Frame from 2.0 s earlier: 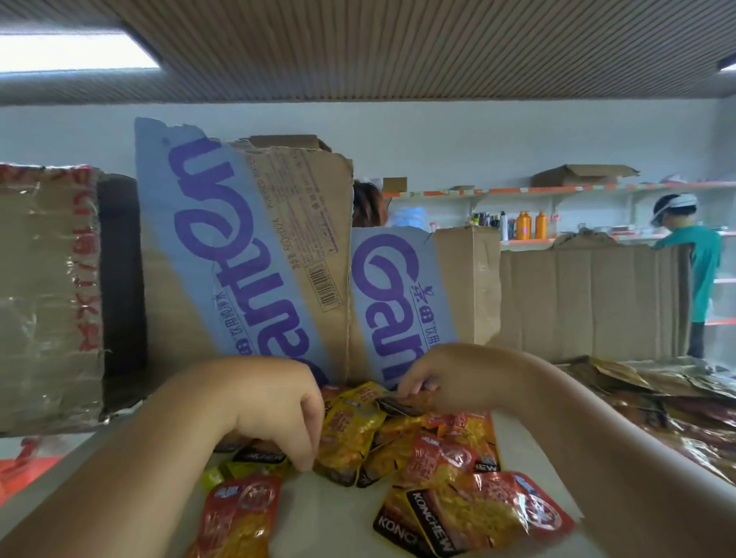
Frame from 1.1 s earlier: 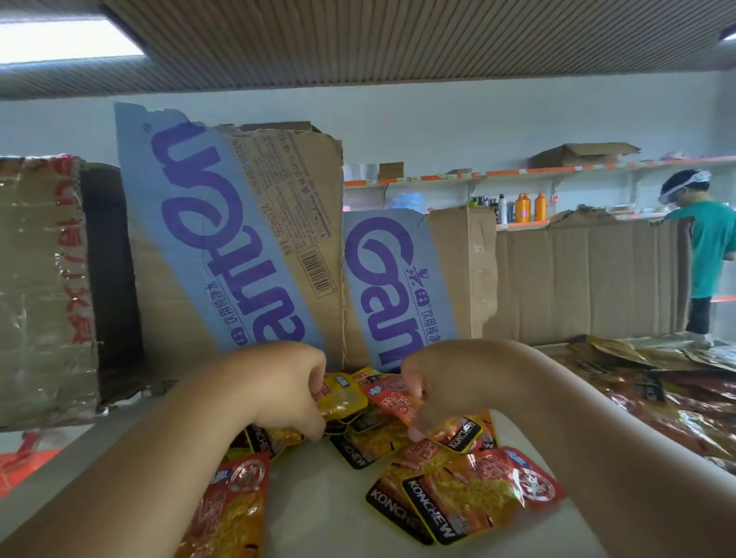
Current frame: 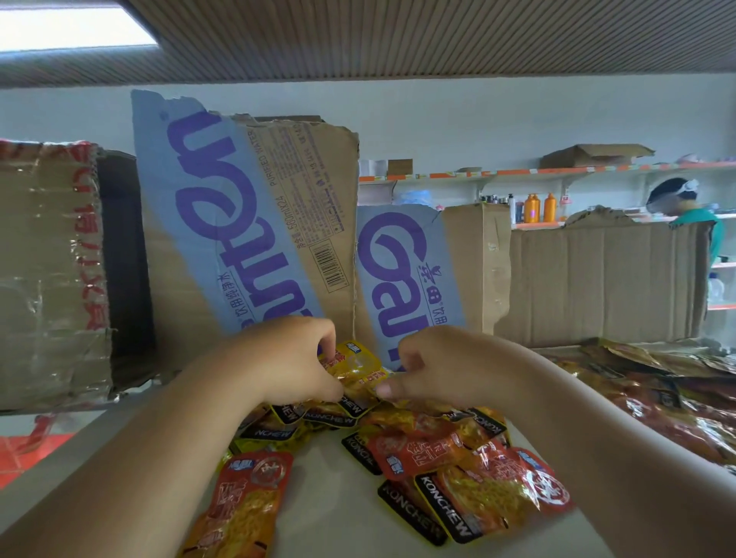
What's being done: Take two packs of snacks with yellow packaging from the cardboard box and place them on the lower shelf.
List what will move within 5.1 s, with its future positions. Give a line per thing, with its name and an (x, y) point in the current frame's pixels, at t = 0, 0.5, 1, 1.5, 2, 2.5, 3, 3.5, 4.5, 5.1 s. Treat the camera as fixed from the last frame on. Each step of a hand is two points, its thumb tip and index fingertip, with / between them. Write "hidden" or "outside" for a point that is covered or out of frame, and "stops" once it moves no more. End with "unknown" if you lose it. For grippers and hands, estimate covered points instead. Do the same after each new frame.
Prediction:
yellow snack pack: (339, 367) (341, 359) (335, 232) outside hidden outside outside outside outside outside
yellow snack pack: (377, 391) (393, 394) (428, 257) hidden hidden outside outside outside outside outside
left hand: (344, 392)/(334, 358) (344, 382)/(335, 347) (342, 268)/(322, 225) outside unknown
right hand: (374, 388)/(417, 385) (420, 416)/(415, 385) (424, 298)/(425, 266) (225, 264)/(218, 157) unknown

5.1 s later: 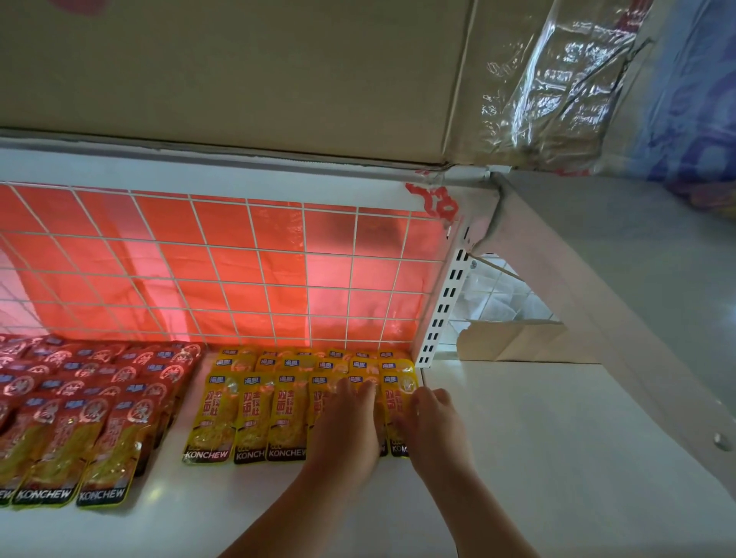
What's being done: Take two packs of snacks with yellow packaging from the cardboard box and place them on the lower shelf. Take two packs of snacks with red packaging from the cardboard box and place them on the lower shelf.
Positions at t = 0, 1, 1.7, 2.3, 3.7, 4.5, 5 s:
left hand: (361, 423)/(372, 374) (356, 112)/(399, 47) unknown
right hand: (398, 410)/(411, 405) (397, 58)/outside unknown

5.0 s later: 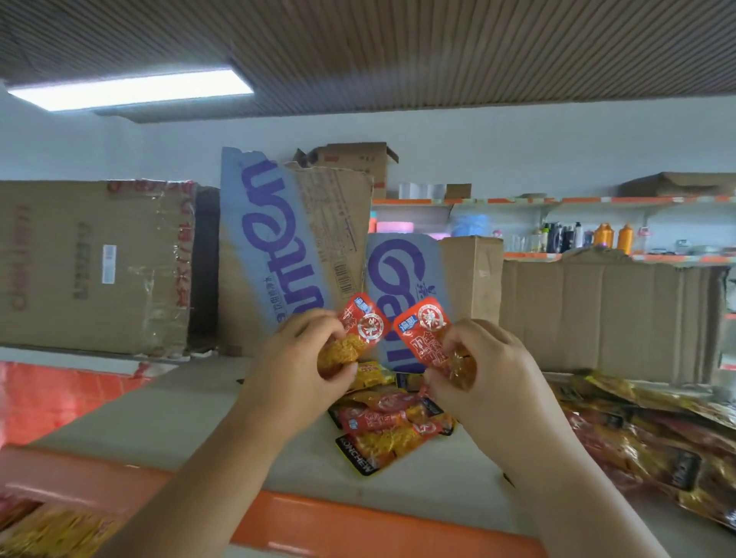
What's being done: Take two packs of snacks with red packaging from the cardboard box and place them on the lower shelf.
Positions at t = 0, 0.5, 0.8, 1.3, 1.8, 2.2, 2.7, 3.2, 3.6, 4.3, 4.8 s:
red snack pack: (351, 334) (167, 317) outside outside outside outside outside outside outside outside outside
red snack pack: (435, 342) (251, 321) outside outside outside outside outside outside outside outside outside
left hand: (356, 367)/(340, 338) (171, 353)/(144, 325) outside outside outside outside outside outside outside outside outside
right hand: (427, 375)/(443, 356) (261, 363)/(279, 339) outside outside outside outside outside outside outside outside outside

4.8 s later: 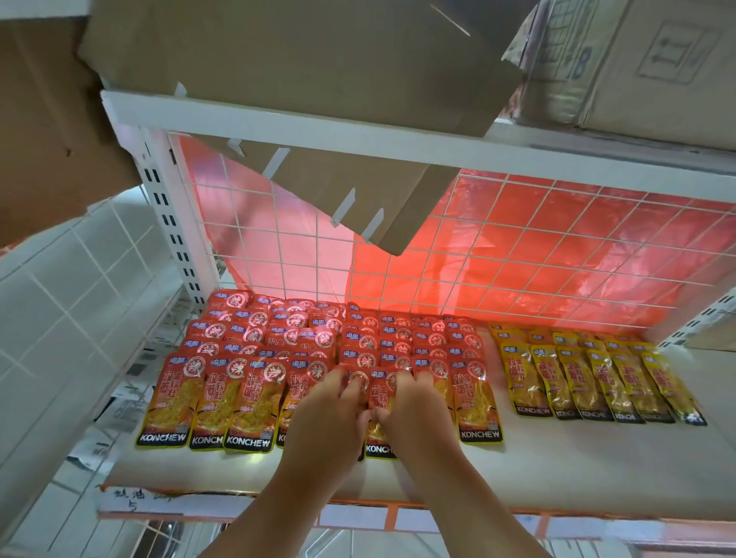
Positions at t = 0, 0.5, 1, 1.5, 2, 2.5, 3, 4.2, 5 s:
red snack pack: (352, 405) (352, 404) (392, 415) hidden hidden hidden hidden hidden hidden
red snack pack: (384, 411) (386, 409) (435, 401) hidden hidden hidden hidden hidden hidden
left hand: (366, 407)/(363, 386) (368, 411)/(363, 392) (403, 365)/(404, 336) outside unknown
right hand: (372, 402)/(394, 373) (374, 401)/(398, 373) (418, 362)/(427, 346) outside unknown

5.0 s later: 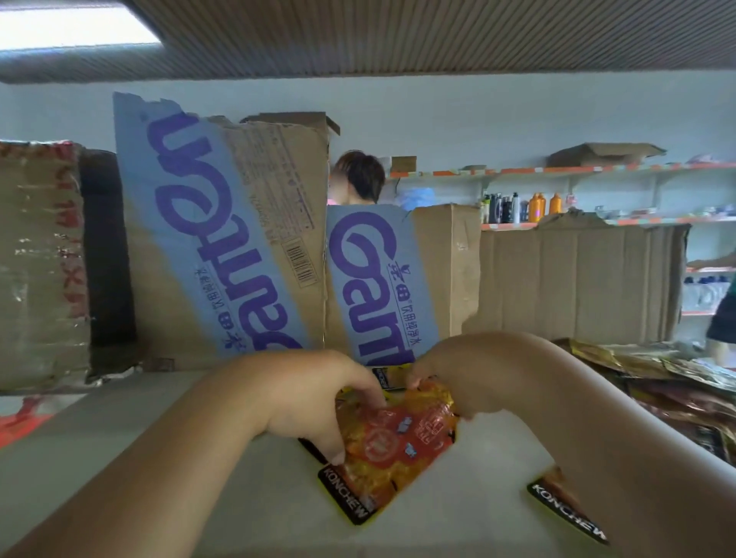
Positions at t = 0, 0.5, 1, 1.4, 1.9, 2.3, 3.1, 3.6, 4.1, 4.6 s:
red snack pack: (370, 431) (346, 452) (369, 440) (369, 427) (374, 320) (338, 291) hidden hidden outside outside
red snack pack: (428, 420) (416, 427) (426, 427) (428, 417) (430, 316) (419, 264) outside hidden outside outside
left hand: (343, 468)/(393, 411) (328, 416)/(397, 430) (322, 479)/(380, 428) (359, 470)/(368, 402) (385, 356)/(373, 270) (360, 335)/(327, 284) unknown
right hand: (440, 399)/(408, 386) (438, 392)/(380, 403) (456, 435)/(408, 396) (447, 447)/(423, 395) (421, 349)/(422, 301) (402, 301)/(438, 285) outside unknown

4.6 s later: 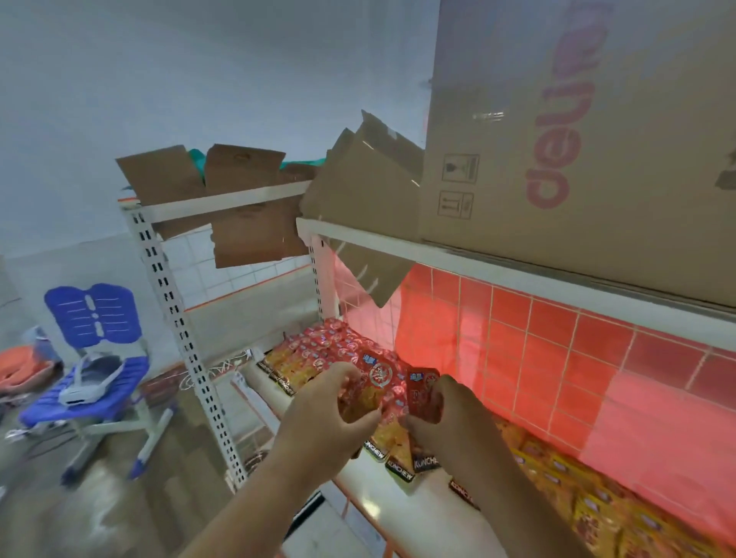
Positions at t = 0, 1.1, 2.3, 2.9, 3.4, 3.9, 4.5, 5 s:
red snack pack: (368, 387) (375, 417) (363, 425) (370, 429) (371, 431) (345, 408) (345, 408) hidden
red snack pack: (424, 412) (387, 438) (395, 452) (391, 450) (392, 450) (381, 440) (381, 440) hidden
left hand: (383, 414)/(365, 382) (398, 448)/(393, 413) (370, 430)/(380, 414) (369, 476)/(384, 439) (373, 475)/(384, 436) (379, 409)/(391, 395) (355, 275)/(378, 260) unknown
right hand: (397, 416)/(429, 407) (383, 447)/(423, 392) (386, 455)/(409, 444) (384, 450)/(407, 437) (386, 448)/(412, 432) (393, 422)/(406, 423) (372, 290)/(390, 282) unknown

